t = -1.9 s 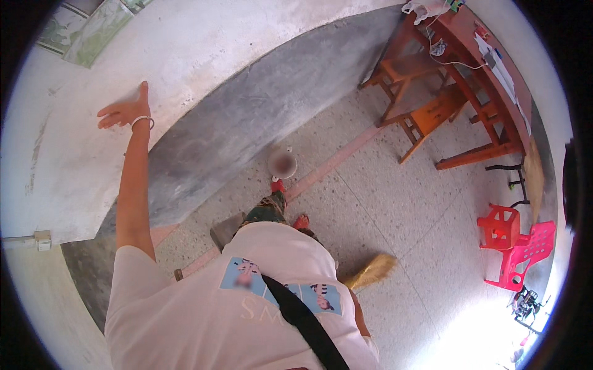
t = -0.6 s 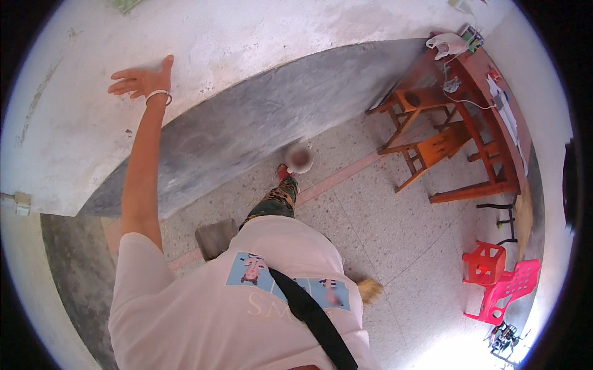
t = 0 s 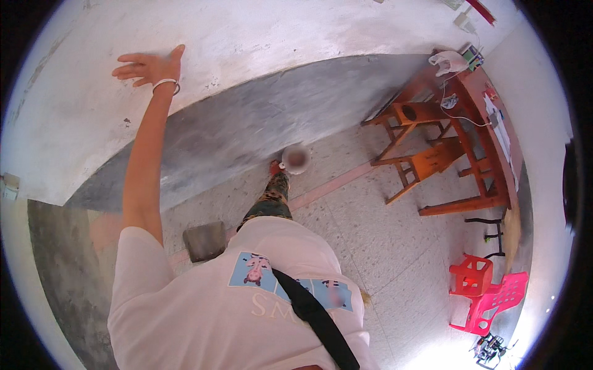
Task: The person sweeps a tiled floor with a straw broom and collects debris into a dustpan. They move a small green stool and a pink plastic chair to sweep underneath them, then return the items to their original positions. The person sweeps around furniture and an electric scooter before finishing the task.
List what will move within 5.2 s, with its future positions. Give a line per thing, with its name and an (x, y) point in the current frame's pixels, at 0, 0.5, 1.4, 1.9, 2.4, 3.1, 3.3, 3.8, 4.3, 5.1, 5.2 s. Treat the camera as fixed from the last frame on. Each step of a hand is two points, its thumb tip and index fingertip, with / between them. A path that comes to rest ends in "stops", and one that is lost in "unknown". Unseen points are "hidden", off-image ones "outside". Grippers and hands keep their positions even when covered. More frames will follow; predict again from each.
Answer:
straw broom: (365, 298) (356, 303) (317, 298) (304, 352) (263, 361) outside outside (174, 363) outside outside outside
long-handled metal dustpan: (205, 241) (205, 241) (205, 241) (205, 241) (206, 244) (235, 258) (248, 265) (289, 284) (292, 289) (285, 279) (287, 283)
left hand: (181, 47)/(121, 63) (181, 51)/(120, 64) (235, 246)/(237, 240) (157, 221)/(156, 207) (158, 254)/(161, 256) (216, 279)/(206, 283) (237, 292)/(225, 293) (292, 327)/(280, 323) (304, 331)/(295, 329) (299, 324)/(291, 321) (302, 328)/(293, 326)
right hand: (338, 296)/(333, 297) (355, 302)/(348, 301) (303, 329)/(296, 329) (277, 368)/(276, 366) outside outside (188, 368)/outside (176, 353)/(175, 345) outside outside/(205, 369) outside/(204, 369)

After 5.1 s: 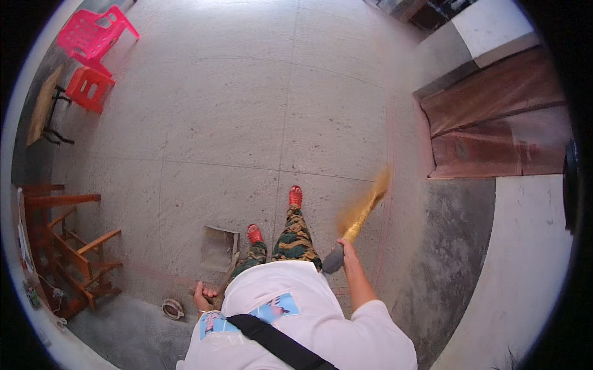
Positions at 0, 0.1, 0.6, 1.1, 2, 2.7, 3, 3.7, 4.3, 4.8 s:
straw broom: (361, 213) (373, 223) (330, 128) (407, 136) (386, 74) (406, 77) (362, 27) (332, 17) (305, 63) (293, 13)
long-handled metal dustpan: (221, 249) (222, 246) (230, 227) (260, 156) (266, 107) (288, 98) (301, 91) (307, 85) (321, 134) (332, 141)
left hand: (198, 282)/(201, 293) (196, 281)/(200, 293) (197, 263)/(201, 275) (252, 180)/(252, 195) (266, 87)/(267, 93) (298, 84)/(308, 89) (323, 80)/(334, 86) (351, 80)/(365, 84) (357, 135)/(369, 135) (367, 145)/(378, 143)
right hand: (339, 239)/(339, 242) (346, 229)/(345, 233) (303, 148)/(302, 152) (395, 168)/(398, 166) (393, 102)/(393, 103) (386, 65)/(384, 65) (355, 33)/(357, 38) (353, 33)/(353, 34) (344, 57)/(341, 64) (319, 20)/(317, 21)

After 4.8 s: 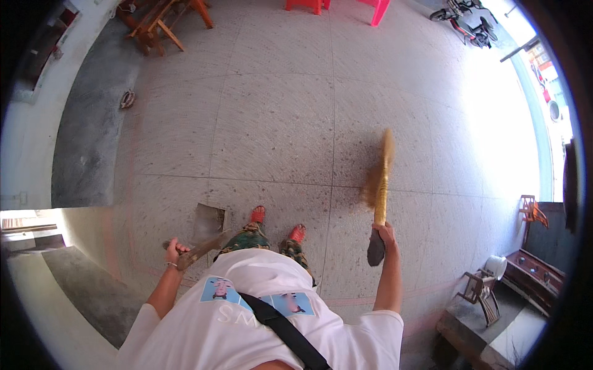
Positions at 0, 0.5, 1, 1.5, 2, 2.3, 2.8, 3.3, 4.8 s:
straw broom: (381, 190) (276, 134) (346, 121) (291, 64) (336, 49) (379, 51) (318, 5) (354, 9) (405, 26)
long-handled metal dustpan: (209, 223) (227, 217) (237, 188) (232, 155) (240, 142) (249, 121) (257, 82) (263, 61) (259, 68)
left hand: (175, 238)/(175, 247) (188, 222)/(188, 231) (192, 187)/(192, 194) (208, 144)/(208, 153) (216, 107)/(216, 113) (226, 82)/(226, 86) (246, 36)/(245, 39) (254, 16)/(252, 19) outside
right hand: (373, 224)/(375, 223) (290, 175)/(288, 174) (361, 155)/(360, 159) (305, 95)/(303, 95) (350, 68)/(348, 75) (371, 60)/(368, 65) (323, 15)/(321, 19) (350, 16)/(349, 19) (400, 29)/(399, 31)

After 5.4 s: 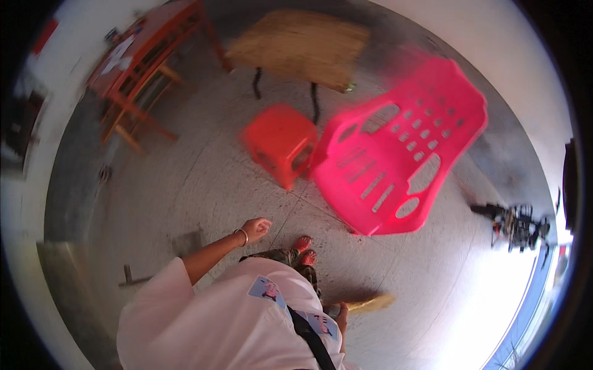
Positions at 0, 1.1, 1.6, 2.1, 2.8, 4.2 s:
straw broom: (359, 305) (314, 228) (238, 159) (150, 112) (162, 88) (154, 129)
left hand: (267, 231)/(269, 224) (201, 200)/(202, 195) (190, 211)/(192, 207) (159, 193)/(161, 191) (161, 200)/(161, 197) (130, 129)/(133, 129)
right hand: (337, 308)/(341, 303) (321, 221)/(314, 216) (267, 160)/(262, 159) (167, 111)/(158, 114) (164, 92)/(165, 98) (143, 150)/(141, 152)

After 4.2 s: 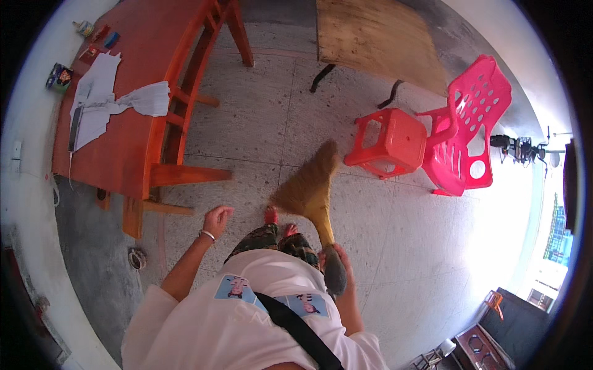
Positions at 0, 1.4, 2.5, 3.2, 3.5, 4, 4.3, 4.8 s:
straw broom: (316, 205) (380, 252) (366, 200) (387, 141) (374, 99) (385, 115) (388, 149) (423, 243)
right hand: (338, 243)/(327, 246) (378, 267)/(371, 267) (362, 237)/(360, 237) (373, 166)/(377, 167) (382, 126)/(378, 132) (379, 137)/(378, 136) (391, 189)/(385, 189) (408, 273)/(405, 271)

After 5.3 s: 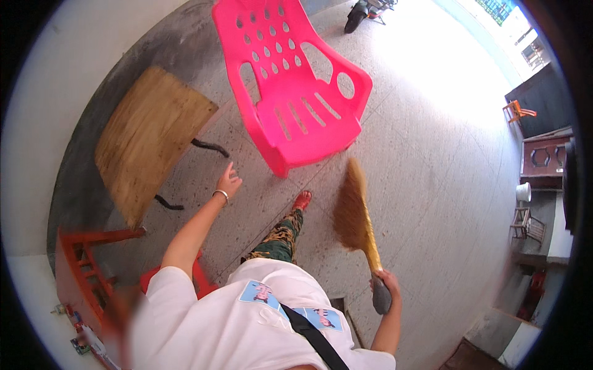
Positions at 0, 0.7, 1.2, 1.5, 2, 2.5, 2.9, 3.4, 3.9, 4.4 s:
straw broom: (363, 233) (410, 203) (431, 171) (431, 176) (433, 189) (428, 194) (432, 193) (396, 127) (364, 104) (288, 58)
pink plastic chair: (289, 91) (296, 87) (319, 80) (325, 96) (319, 166) (286, 221) (248, 252) (243, 226) (238, 206) (221, 202)
left hand: (241, 180)/(231, 162) (262, 128)/(248, 130) (306, 122)/(287, 126) (323, 157)/(303, 163) (320, 246)/(301, 250) (334, 290)/(323, 296) (300, 289)/(294, 294) (326, 236)/(306, 240) (335, 199)/(322, 198) (280, 145)/(272, 143)
right hand: (377, 273)/(375, 272) (412, 234)/(409, 237) (442, 197)/(439, 201) (443, 197)/(440, 202) (445, 207)/(443, 213) (442, 206)/(444, 212) (445, 205)/(445, 212) (426, 149)/(424, 152) (390, 118)/(389, 120) (319, 65)/(318, 69)

